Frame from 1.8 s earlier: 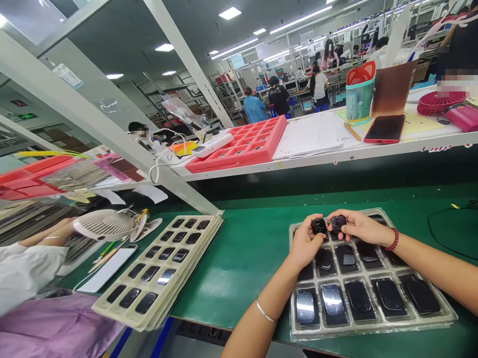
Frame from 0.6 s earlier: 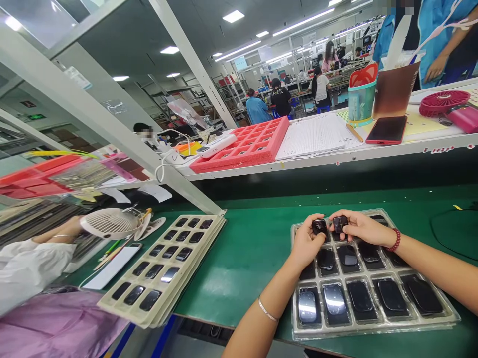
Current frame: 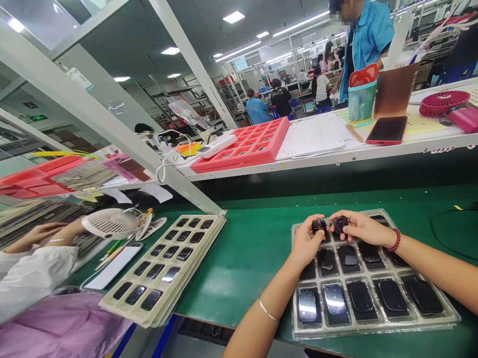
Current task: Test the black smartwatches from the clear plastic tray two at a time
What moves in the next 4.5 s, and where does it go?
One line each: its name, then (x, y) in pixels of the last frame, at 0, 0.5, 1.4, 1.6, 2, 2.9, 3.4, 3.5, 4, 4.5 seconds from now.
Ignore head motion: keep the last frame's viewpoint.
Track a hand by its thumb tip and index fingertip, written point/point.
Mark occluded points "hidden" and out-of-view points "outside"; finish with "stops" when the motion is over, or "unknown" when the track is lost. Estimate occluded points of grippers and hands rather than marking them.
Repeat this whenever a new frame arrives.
left hand: (324, 233)/(324, 218) (321, 238)/(324, 216) (324, 235)/(324, 216) (325, 235)/(324, 215) (326, 233)/(325, 218) (327, 229)/(328, 229) (324, 225)/(328, 226) (325, 226)/(328, 224) (327, 233)/(329, 221) (325, 235)/(327, 219)

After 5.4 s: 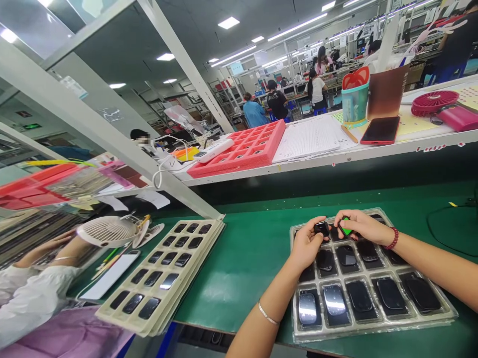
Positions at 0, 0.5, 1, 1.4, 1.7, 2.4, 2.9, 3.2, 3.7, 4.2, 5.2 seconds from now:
black smartwatch: (321, 229) (321, 228) (319, 229) (316, 227) (317, 226) (309, 214) (306, 216) (319, 224) (319, 222) (323, 226) (323, 228)
black smartwatch: (346, 228) (342, 223) (342, 224) (338, 225) (338, 224) (341, 212) (345, 205) (340, 215) (337, 214) (336, 220) (336, 226)
left hand: (325, 234)/(327, 218) (325, 238)/(326, 220) (325, 237)/(326, 221) (323, 232)/(323, 221) (323, 234)/(321, 217) (308, 217)/(313, 213) (300, 213)/(318, 217) (328, 235)/(320, 216) (320, 224)/(318, 210) (328, 232)/(323, 215) (330, 232)/(325, 217)
right hand: (338, 223)/(337, 228) (338, 226)/(332, 221) (339, 226)/(334, 225) (340, 233)/(329, 223) (339, 233)/(328, 220) (344, 223)/(334, 203) (349, 202)/(334, 213) (341, 228)/(333, 209) (341, 216)/(331, 205) (340, 225)/(331, 216) (338, 233)/(327, 222)

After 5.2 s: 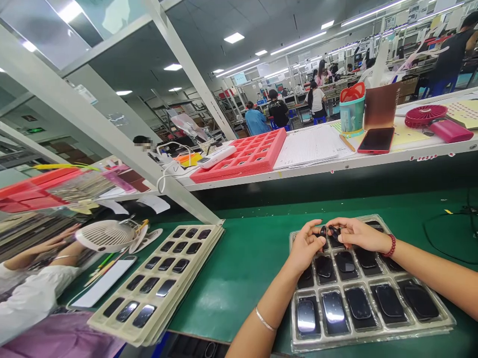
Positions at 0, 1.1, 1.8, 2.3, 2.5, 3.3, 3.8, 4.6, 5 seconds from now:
black smartwatch: hidden hidden (358, 226) (320, 214) (321, 216) (327, 217) stops
black smartwatch: (375, 227) (375, 227) (377, 228) (353, 225) (346, 224) (346, 216) (352, 216) (347, 215) (346, 214)
left hand: (328, 238)/(323, 223) (319, 240)/(325, 230) (365, 228)/(362, 222) (323, 214)/(321, 208) (328, 218)/(326, 210) (330, 224)/(329, 209) (330, 220)/(333, 211) (333, 219)/(331, 211) (330, 225)/(331, 212)
right hand: (337, 239)/(326, 228) (340, 238)/(327, 230) (376, 229)/(376, 228) unknown

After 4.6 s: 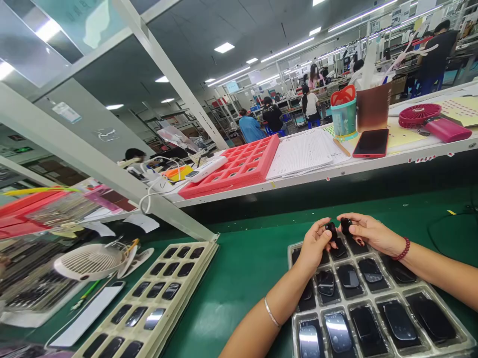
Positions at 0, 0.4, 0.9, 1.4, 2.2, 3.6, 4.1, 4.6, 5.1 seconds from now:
left hand: (332, 231)/(330, 220) (330, 237)/(330, 221) (331, 233)/(333, 226) (334, 235)/(334, 228) (335, 233)/(335, 229) (332, 233)/(329, 220) (332, 238)/(331, 222) (331, 236)/(332, 226) (331, 237)/(332, 226)
right hand: (348, 227)/(338, 218) (347, 228)/(337, 218) (347, 227)/(341, 225) (345, 230)/(340, 227) (345, 229)/(340, 229) (345, 234)/(336, 223) (346, 238)/(336, 224) (346, 235)/(339, 230) (346, 235)/(338, 230)

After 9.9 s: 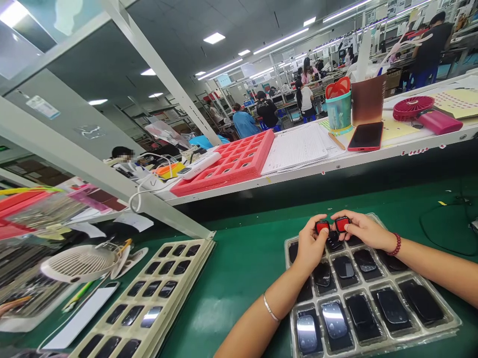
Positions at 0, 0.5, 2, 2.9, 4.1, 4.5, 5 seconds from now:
right hand: (342, 229)/(331, 220) (341, 224)/(336, 229) (341, 228)/(335, 222) (344, 232)/(336, 222) (344, 232)/(335, 220) (345, 234)/(335, 219) (344, 231)/(331, 219)

